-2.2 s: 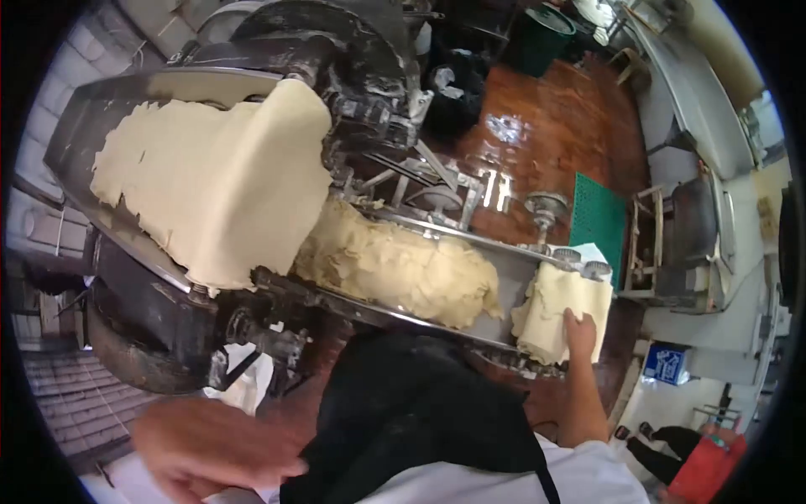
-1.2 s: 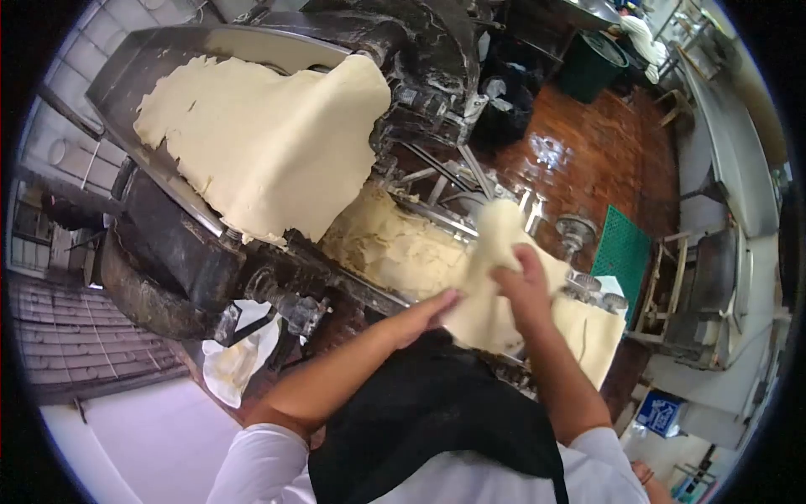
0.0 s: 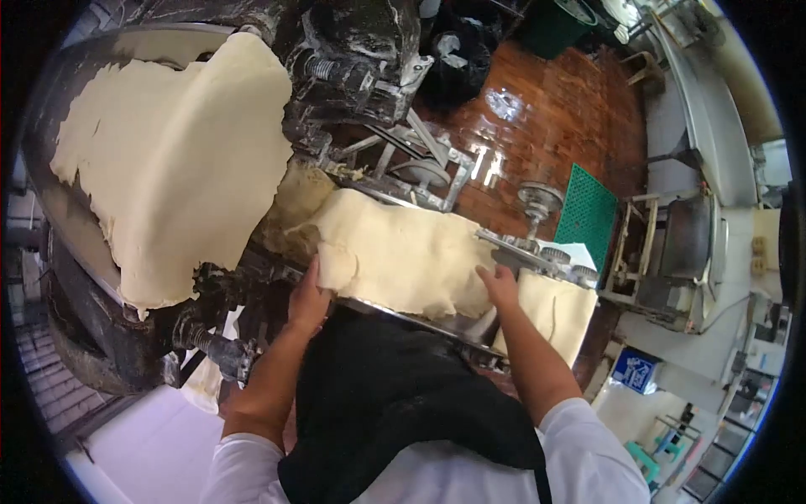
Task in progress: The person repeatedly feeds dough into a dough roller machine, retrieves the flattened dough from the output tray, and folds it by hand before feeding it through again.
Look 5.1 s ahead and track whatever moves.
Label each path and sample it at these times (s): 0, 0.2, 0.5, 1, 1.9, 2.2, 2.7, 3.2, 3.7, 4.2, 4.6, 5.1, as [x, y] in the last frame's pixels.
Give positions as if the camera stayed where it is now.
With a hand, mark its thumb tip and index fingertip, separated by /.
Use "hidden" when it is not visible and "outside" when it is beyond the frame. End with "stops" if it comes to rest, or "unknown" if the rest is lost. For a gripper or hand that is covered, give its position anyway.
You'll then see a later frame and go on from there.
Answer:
large dough sheet: [183, 164] [183, 164] [183, 164] [183, 164] [183, 164] [183, 164] [183, 164] [183, 164] [183, 164] [183, 164] [106, 152] [94, 130]
ragged dough sheet: [403, 256] [389, 255] [395, 256] [393, 258] [522, 365] hidden [135, 142] [152, 155] [151, 146] [110, 161] [84, 140] hidden
left hand: [327, 285]/[314, 253] [294, 251]/[306, 249] [304, 250]/[318, 239] [333, 235]/[342, 229] [460, 252]/[479, 242] unknown
right hand: [479, 270]/[493, 272] [483, 272]/[489, 286] [481, 281]/[477, 283] [478, 294]/[471, 287] [657, 469]/[678, 337] unknown

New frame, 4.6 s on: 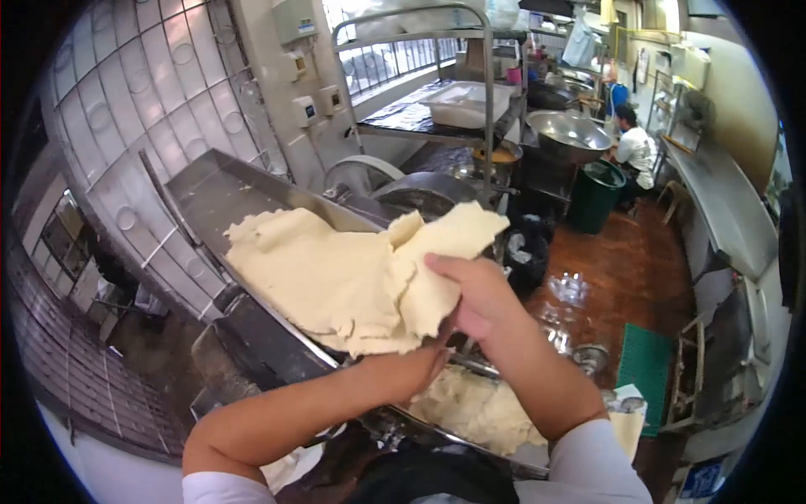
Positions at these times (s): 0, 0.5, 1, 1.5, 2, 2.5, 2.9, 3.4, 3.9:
large dough sheet: [302, 277] [294, 257] [288, 243] [283, 248] [278, 275] [280, 278] [278, 281] [290, 280] [405, 378]
ragged dough sheet: [384, 277] [362, 236] [319, 260] hidden hidden hidden hidden hidden hidden
left hand: [443, 358]/[448, 321] [335, 222]/[329, 191] [286, 215]/[287, 193] [301, 239]/[307, 215] [255, 230]/[256, 212] [247, 253]/[249, 246] [270, 226]/[257, 214] [291, 235]/[276, 223] [278, 232]/[270, 222]
right hand: [431, 261]/[416, 250] [383, 208]/[374, 197] [357, 276]/[355, 281] [454, 272]/[439, 272] [476, 315]/[463, 316] [377, 308]/[359, 314] [371, 315]/[356, 321] [421, 343]/[416, 347] [463, 370]/[463, 372]

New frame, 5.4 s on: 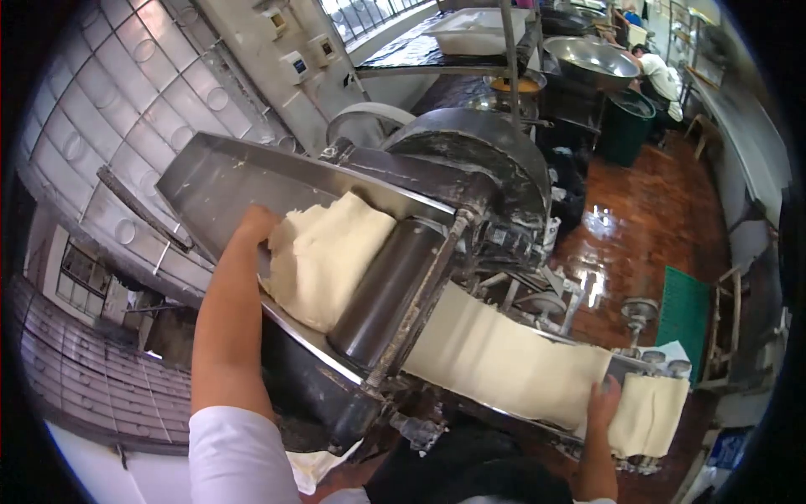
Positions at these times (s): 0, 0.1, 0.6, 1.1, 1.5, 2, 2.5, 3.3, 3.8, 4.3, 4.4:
large dough sheet: [504, 359] [504, 360] [521, 363] [531, 365] [530, 365] [468, 338] [550, 341] [534, 285] [511, 210] [372, 248] [368, 250]
left hand: [276, 223]/[277, 221] [277, 228]/[282, 225] [248, 227]/[243, 213] [278, 410]/[278, 410] [361, 442]/[361, 437] [495, 372]/[507, 372] [533, 340]/[551, 339] [414, 243]/[468, 251] [294, 191]/[348, 207] [244, 207]/[240, 217] [252, 204]/[243, 211]
right hand: [598, 385]/[609, 381] [593, 383]/[604, 378] [422, 300]/[400, 307] [390, 274]/[368, 277] [421, 308]/[409, 307] [470, 328]/[462, 325] [593, 364]/[574, 371] [700, 339]/[662, 331] [511, 182]/[428, 217] [204, 125]/[218, 164] [348, 116]/[335, 147]

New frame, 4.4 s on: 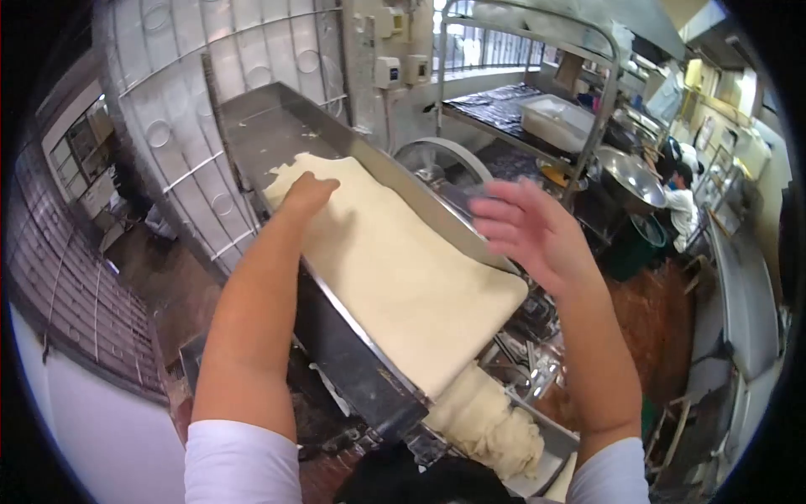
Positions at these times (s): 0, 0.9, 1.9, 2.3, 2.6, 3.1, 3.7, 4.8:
large dough sheet: [397, 271] [496, 364] stops
smooth long dough sheet: [563, 479] [576, 490] [593, 485] [565, 469] [543, 466] [552, 462] [617, 435] [444, 321]
left hand: [334, 183]/[313, 183] outside/[552, 503] [527, 490]/[526, 483] [526, 436]/[521, 433] [488, 446]/[484, 441] [541, 455]/[536, 447] [721, 317]/[715, 246] [280, 383]/[343, 328]
right hand: [532, 181]/[492, 191] [587, 497]/[603, 497] [601, 476]/[598, 474] [549, 451]/[549, 446] [597, 477]/[614, 476] [599, 492]/[599, 493] [694, 456]/[686, 435] [597, 391]/[580, 391]

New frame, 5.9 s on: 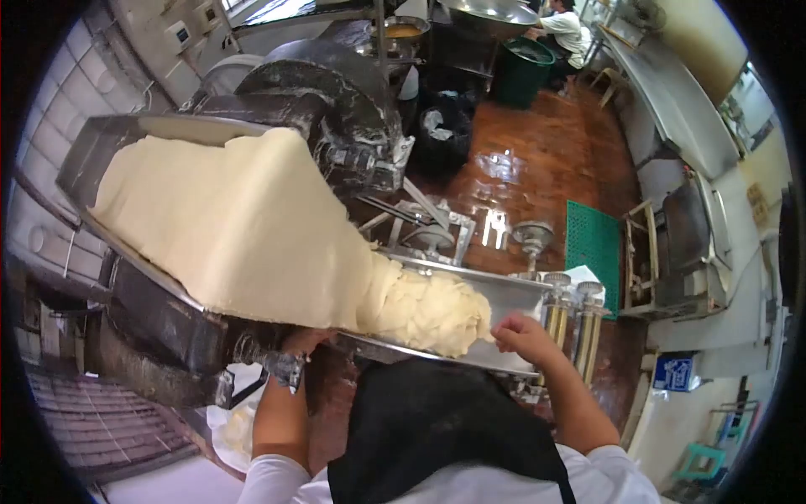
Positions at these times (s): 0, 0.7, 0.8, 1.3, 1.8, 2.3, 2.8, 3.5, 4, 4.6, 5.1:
smooth long dough sheet: [246, 227] [335, 259] [339, 256] [323, 257] [310, 250] [295, 256] [290, 248] [284, 242] [283, 244] [301, 240] [313, 244]
right hand: [494, 332]/[497, 337] [532, 295]/[510, 296] [544, 306]/[523, 306] [503, 303]/[498, 296] [508, 298]/[488, 299] [502, 316]/[496, 304] [485, 292]/[450, 294] [465, 288]/[435, 291] [468, 295]/[451, 296] [491, 301]/[476, 297] [492, 323]/[488, 313]

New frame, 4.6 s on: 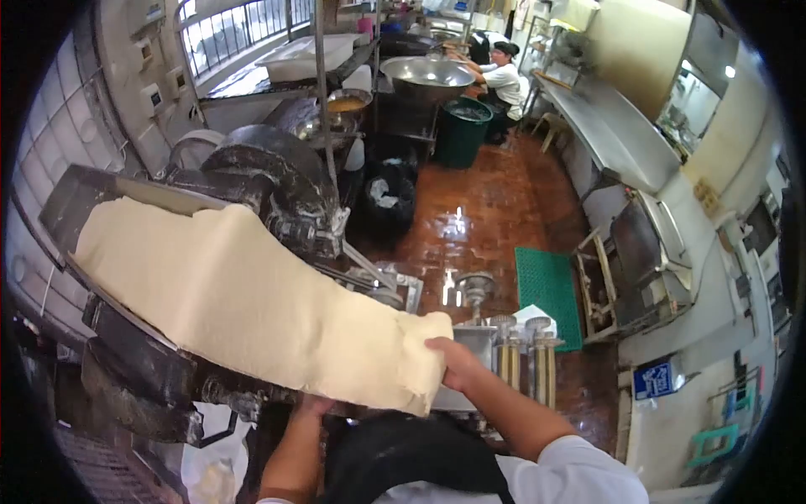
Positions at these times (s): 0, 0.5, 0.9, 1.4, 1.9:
right hand: [426, 343]/[415, 343] [432, 364]/[430, 357] [423, 363]/[421, 358] [416, 357]/[414, 353] [414, 354]/[412, 350]

